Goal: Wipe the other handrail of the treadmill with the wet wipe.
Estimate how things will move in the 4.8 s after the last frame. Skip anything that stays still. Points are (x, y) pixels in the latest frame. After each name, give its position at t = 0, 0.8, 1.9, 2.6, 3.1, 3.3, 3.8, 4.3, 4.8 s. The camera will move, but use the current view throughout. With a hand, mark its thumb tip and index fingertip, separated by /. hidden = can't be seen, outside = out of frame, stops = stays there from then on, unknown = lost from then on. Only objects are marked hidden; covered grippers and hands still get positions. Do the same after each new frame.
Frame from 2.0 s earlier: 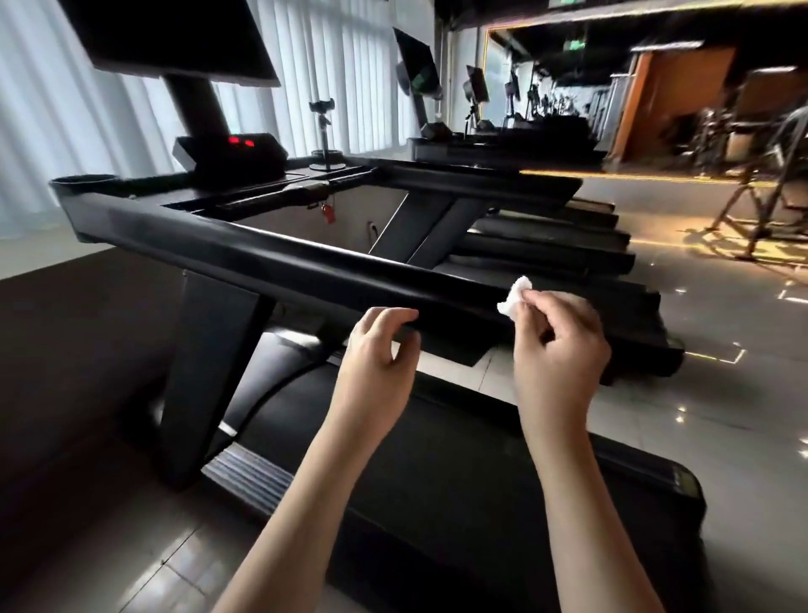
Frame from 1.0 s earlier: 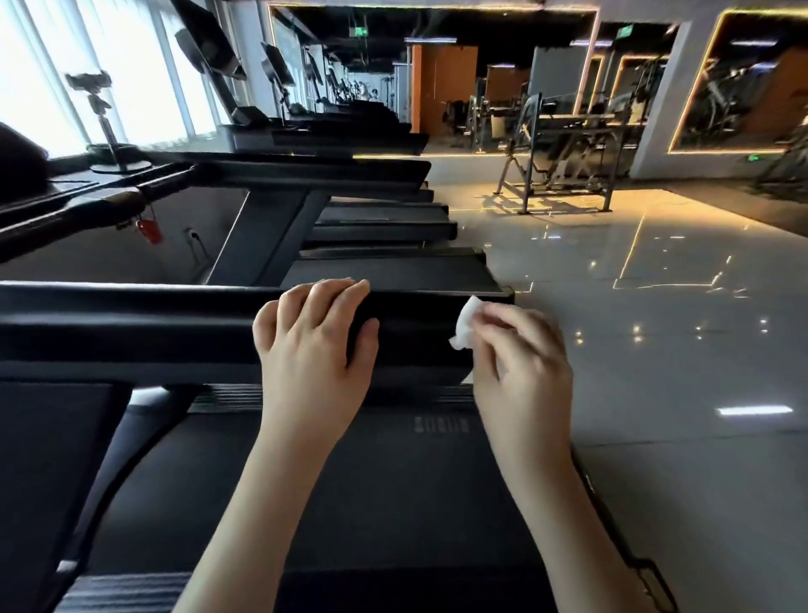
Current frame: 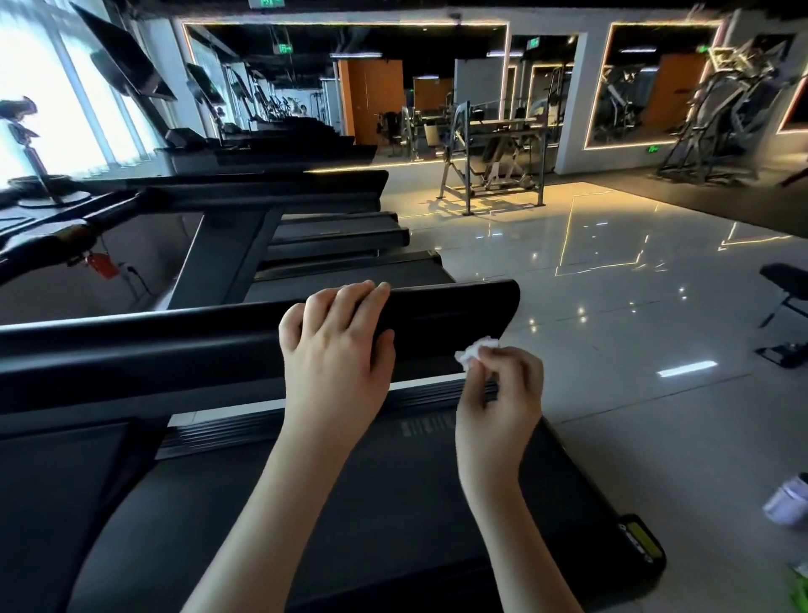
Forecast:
white wet wipe: (476, 351) (442, 330) (449, 320) (427, 355) (442, 299) (414, 292) (407, 321) (423, 345) (389, 363)
left hand: (382, 326)/(375, 286) (376, 330)/(375, 285) (332, 325)/(324, 291) (332, 327)/(325, 292) (330, 328)/(324, 291) (325, 329)/(325, 291) (297, 328)/(296, 298) stops
right hand: (484, 364)/(477, 357) (452, 332)/(445, 324) (453, 326)/(448, 338) (437, 360)/(435, 362) (452, 302)/(451, 286) (431, 292)/(418, 284) (420, 326)/(413, 323) (431, 352)/(426, 355) (401, 370)/(393, 369)

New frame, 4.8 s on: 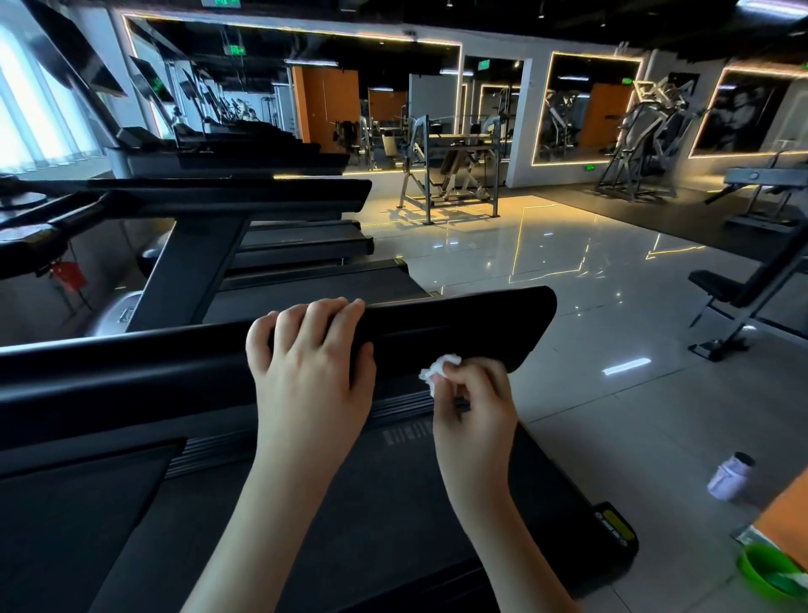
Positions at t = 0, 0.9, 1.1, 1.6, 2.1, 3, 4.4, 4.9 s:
white wet wipe: (438, 370) (406, 331) (445, 330) (399, 357) (380, 309) (395, 379) (337, 385) (332, 327)
left hand: (359, 340)/(351, 306) (330, 342)/(318, 312) (327, 343)/(317, 311) (320, 349)/(316, 309) (307, 356)/(314, 313) (263, 362)/(269, 317) (239, 372)/(241, 320) (217, 376)/(238, 321)
right hand: (448, 376)/(445, 376) (423, 334)/(415, 326) (453, 335)/(448, 350) (410, 361)/(406, 371) (403, 312)/(381, 302) (396, 387)/(391, 386) (354, 391)/(342, 398) (352, 328)/(340, 317)

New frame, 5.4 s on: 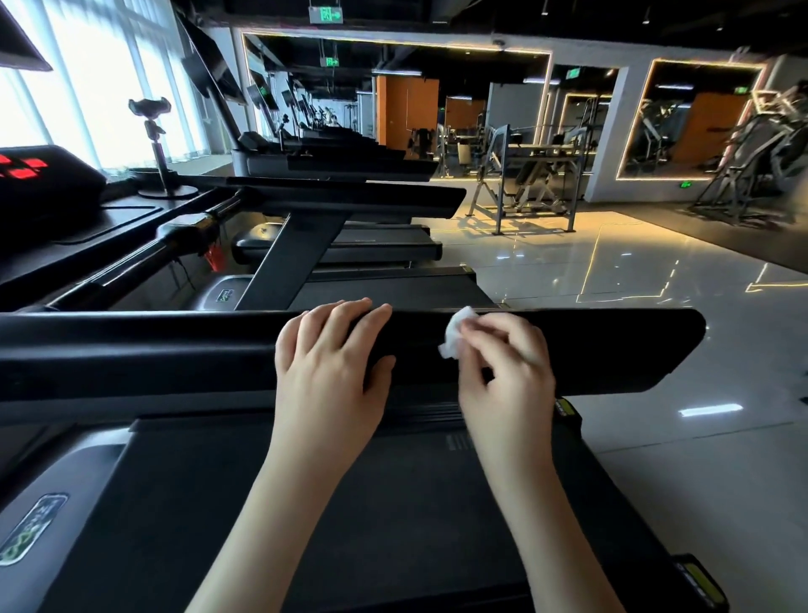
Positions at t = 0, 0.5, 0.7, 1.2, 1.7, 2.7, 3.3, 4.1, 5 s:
white wet wipe: (456, 331) (469, 379) (468, 365) (420, 327) (459, 339) (416, 327) (406, 344) (386, 352) (367, 360)
left hand: (382, 354)/(377, 310) (376, 353)/(377, 307) (374, 355)/(377, 308) (372, 352)/(378, 307) (354, 350)/(345, 307) (336, 356)/(344, 308) (303, 346)/(299, 308) (296, 356)/(298, 309) (252, 368)/(262, 310)
right hand: (477, 335)/(470, 328) (476, 386)/(469, 389) (481, 372)/(471, 366) (445, 321)/(425, 313) (472, 350)/(462, 356) (439, 330)/(423, 317) (424, 348)/(411, 358) (404, 355)/(391, 354) (381, 369)/(371, 380)

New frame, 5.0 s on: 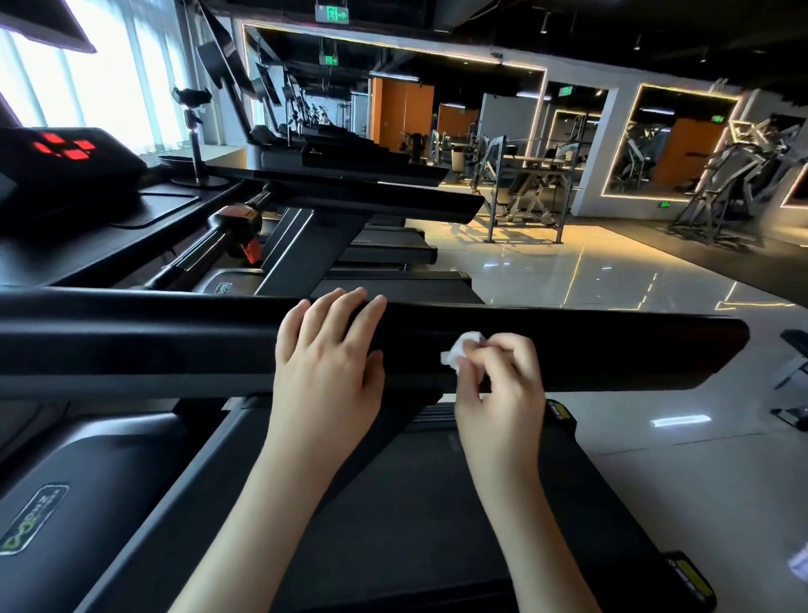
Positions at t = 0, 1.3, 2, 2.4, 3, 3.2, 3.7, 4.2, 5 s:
white wet wipe: (461, 349) (394, 314) (435, 350) (406, 373) (369, 299) (364, 302) (356, 340) (364, 352) (307, 311)
left hand: (368, 351)/(371, 298) (307, 337)/(310, 297) (309, 337)/(309, 295) (307, 337)/(308, 295) (298, 337)/(307, 295) (274, 330)/(274, 290) (269, 333)/(273, 295) (265, 339)/(270, 294) (210, 334)/(218, 293)
right hand: (473, 358)/(467, 368) (413, 308)/(398, 301) (443, 359)/(441, 367) (418, 376)/(408, 381) (391, 290)/(367, 293) (389, 298)/(365, 305) (373, 346)/(361, 356) (376, 359)/(367, 367) (321, 310)/(309, 306)

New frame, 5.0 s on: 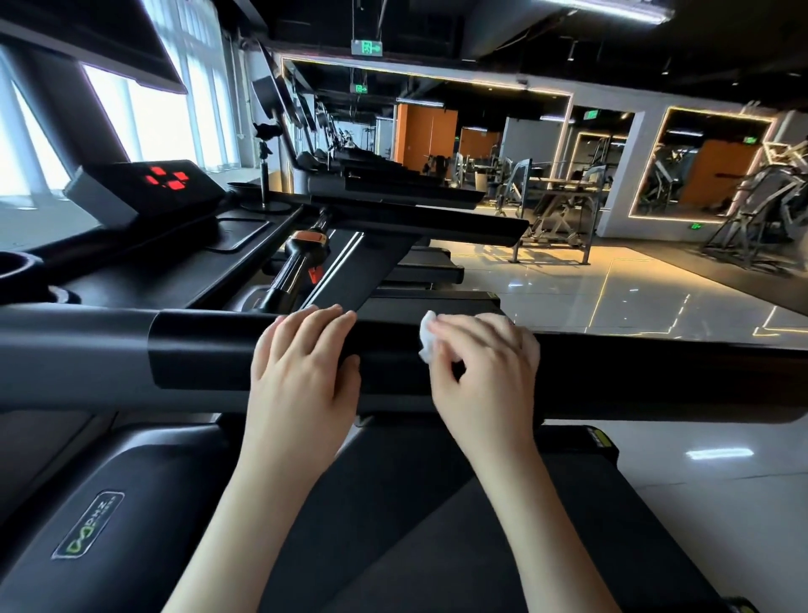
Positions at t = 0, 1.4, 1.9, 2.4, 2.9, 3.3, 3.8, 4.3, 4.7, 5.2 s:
white wet wipe: (429, 336) (414, 323) (370, 326) (430, 368) (390, 380) (381, 365) (356, 318) (358, 318) (354, 344) (357, 377)
left hand: (346, 356)/(345, 317) (326, 362)/(342, 317) (296, 351)/(300, 312) (300, 352)/(303, 311) (297, 350)/(301, 310) (296, 350)/(300, 310) (277, 346)/(288, 308) (256, 341)/(267, 307) (253, 344)/(266, 306) (243, 342)/(264, 306)
right hand: (445, 336)/(428, 331) (437, 324)/(414, 322) (378, 322)/(368, 331) (440, 382)/(435, 392) (396, 409)/(388, 371) (383, 374)/(387, 367) (371, 315)/(362, 321) (374, 323)/(370, 330) (365, 360)/(357, 370) (366, 395)/(357, 397)

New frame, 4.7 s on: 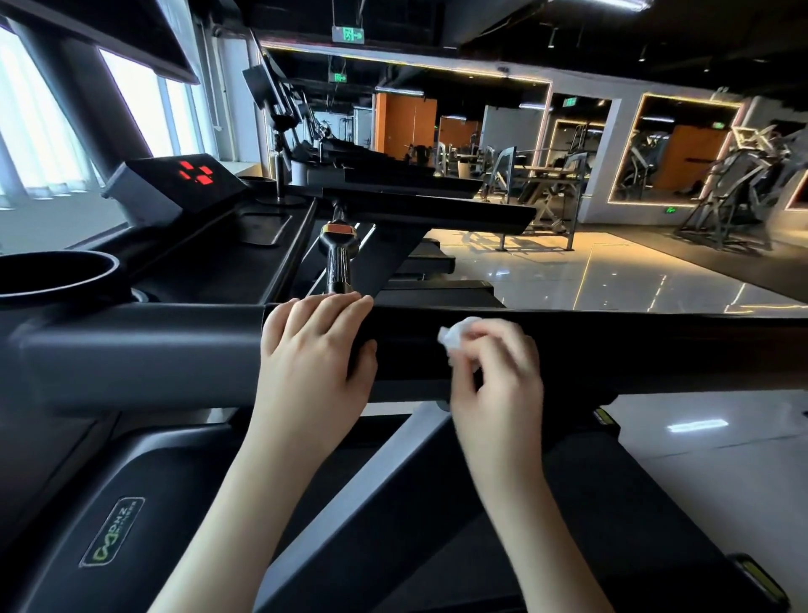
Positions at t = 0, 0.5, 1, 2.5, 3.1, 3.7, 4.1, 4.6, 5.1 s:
white wet wipe: (456, 334) (454, 365) (434, 355) (438, 364) (428, 339) (384, 302) (385, 314) (402, 355) (377, 382)
left hand: (367, 337)/(365, 300) (358, 336)/(364, 300) (355, 334)/(363, 302) (318, 330)/(320, 298) (312, 337)/(317, 299) (300, 337)/(305, 298) (293, 337)/(293, 305) (291, 336)/(290, 303) (287, 341)/(292, 302)
right hand: (466, 349)/(465, 358) (462, 383)/(458, 384) (445, 367)/(438, 366) (438, 376)/(438, 375) (429, 351)/(427, 342) (413, 284)/(396, 304) (391, 309)/(385, 314) (412, 366)/(409, 366) (382, 388)/(377, 384)

